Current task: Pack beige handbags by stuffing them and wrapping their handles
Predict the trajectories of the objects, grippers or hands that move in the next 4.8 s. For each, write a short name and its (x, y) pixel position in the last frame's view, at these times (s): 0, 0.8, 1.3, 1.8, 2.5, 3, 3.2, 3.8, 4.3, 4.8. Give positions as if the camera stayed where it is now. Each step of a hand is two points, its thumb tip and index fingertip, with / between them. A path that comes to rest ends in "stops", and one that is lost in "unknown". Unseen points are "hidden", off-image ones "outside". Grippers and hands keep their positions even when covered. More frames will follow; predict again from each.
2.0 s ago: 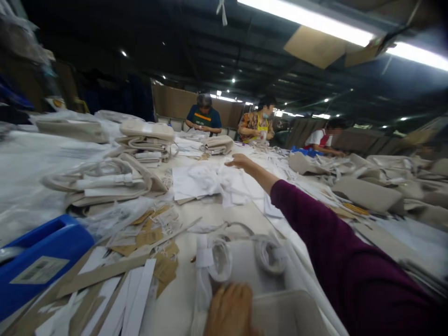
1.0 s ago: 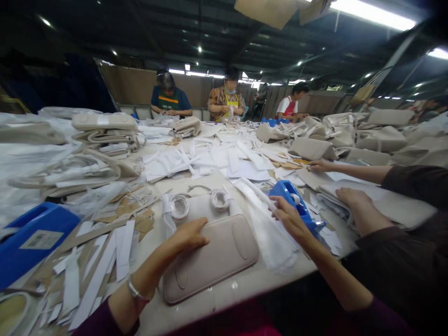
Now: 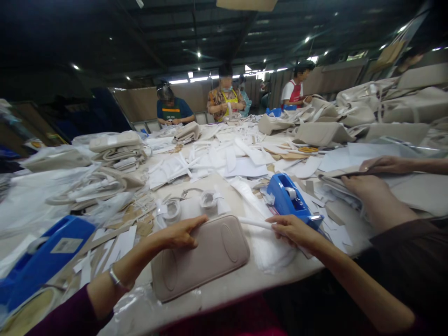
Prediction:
beige handbag with wrapped handles: (199, 245) (196, 246) (195, 246) (198, 247) (199, 246) (198, 249) (197, 249) (198, 247) (199, 245) (192, 255)
narrow white paper strip: (260, 224) (255, 230) (248, 222) hidden hidden hidden hidden hidden hidden hidden
left hand: (193, 244)/(210, 222) (190, 247)/(211, 222) (189, 247)/(212, 218) (189, 248)/(211, 220) (192, 246)/(209, 229) (193, 246)/(207, 231) (192, 246)/(207, 232) (199, 241)/(206, 227) (197, 233)/(201, 227) (186, 234)/(194, 231)
right hand: (269, 226)/(263, 224) (265, 229)/(259, 228) (258, 221)/(252, 222) (237, 223)/(236, 224) (244, 221)/(238, 220) (236, 217)/(236, 218) (231, 224)/(226, 224) (234, 225)/(228, 218) (204, 229)/(197, 219) (199, 238)/(190, 223)

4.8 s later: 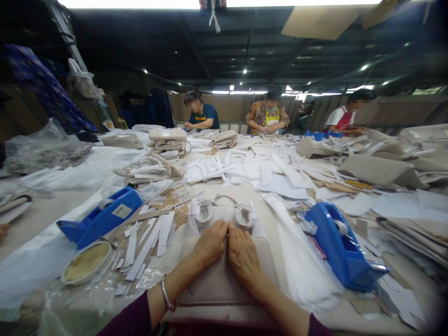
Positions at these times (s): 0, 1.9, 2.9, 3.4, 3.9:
long translucent white wrapping strip: hidden hidden (275, 206) (298, 253) outside
left hand: (223, 233)/(229, 233) (230, 204)/(230, 208) stops
right hand: (234, 241)/(228, 224) (285, 205)/(280, 214) (276, 208)/(278, 211) (308, 264)/(306, 272) (300, 252)/(299, 249)

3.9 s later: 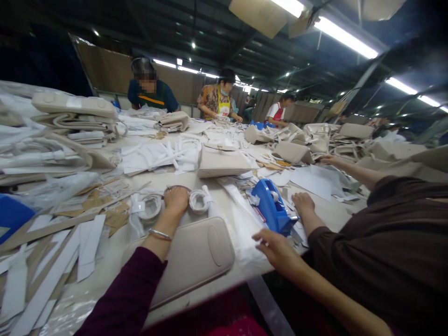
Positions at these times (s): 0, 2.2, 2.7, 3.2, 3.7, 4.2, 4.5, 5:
long translucent white wrapping strip: (270, 306) hidden hidden hidden (163, 186) (162, 195) (172, 231) (189, 283)
left hand: (186, 195)/(184, 198) (167, 190)/(170, 189) (154, 190)/(159, 185) (148, 185)/(151, 181) (158, 179)/(160, 182) unknown

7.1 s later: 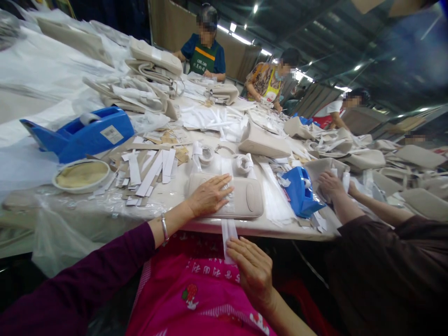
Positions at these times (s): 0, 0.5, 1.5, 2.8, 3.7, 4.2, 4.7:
long translucent white wrapping strip: (230, 233) (231, 200) (233, 191) (228, 193) stops
piece of clear tape: hidden hidden hidden (318, 208) (297, 220) (226, 182) (222, 179)
right hand: (242, 257)/(226, 255) (232, 182)/(229, 187) (238, 172)/(236, 171) (320, 208)/(319, 213) (308, 224)/(307, 231) (237, 177)/(232, 182) (230, 174)/(226, 177)

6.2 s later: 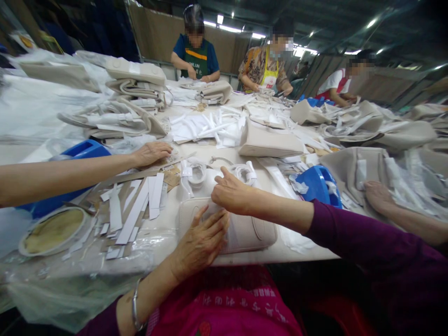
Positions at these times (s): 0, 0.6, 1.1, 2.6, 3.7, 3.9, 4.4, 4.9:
piece of clear tape: hidden hidden hidden (361, 224) (220, 203) (220, 205) (222, 179) hidden
left hand: (225, 240)/(233, 225) (226, 240)/(231, 223) (226, 239)/(232, 224) (233, 240)/(247, 223) (227, 240)/(236, 222) (227, 240)/(236, 222) (226, 239)/(237, 222) (215, 237)/(229, 229)
right hand: (218, 198)/(223, 202) (230, 170)/(227, 174) (241, 224)/(228, 215) (363, 223)/(362, 228) (225, 199)/(227, 201) (222, 199)/(224, 200) (229, 176)/(225, 173) (242, 197)/(236, 184)

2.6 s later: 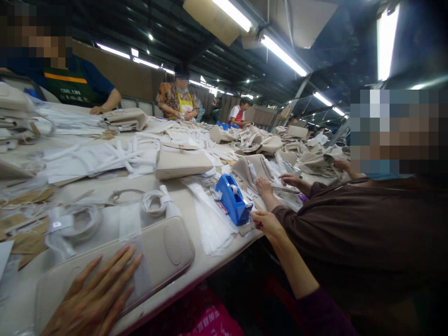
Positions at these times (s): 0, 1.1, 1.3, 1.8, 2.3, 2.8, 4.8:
beige handbag with wrapped handles: (119, 261) (119, 261) (119, 261) (119, 261) (119, 261) (131, 265) (126, 255)
long translucent white wrapping strip: (137, 261) (137, 261) (137, 261) (137, 261) (137, 261) (137, 267) (127, 249)
piece of clear tape: (250, 213) (115, 250) (115, 253) (123, 219) hidden hidden hidden
left hand: (131, 290)/(144, 260) (127, 296)/(137, 265) (126, 295)/(138, 264) (124, 295)/(138, 264) (98, 304)/(122, 280) (53, 279)/(54, 265) outside
right hand: (250, 212)/(252, 216) (122, 243)/(128, 243) (118, 244)/(123, 244) (132, 212)/(126, 210) (143, 231)/(134, 220) (163, 212)/(164, 214) unknown

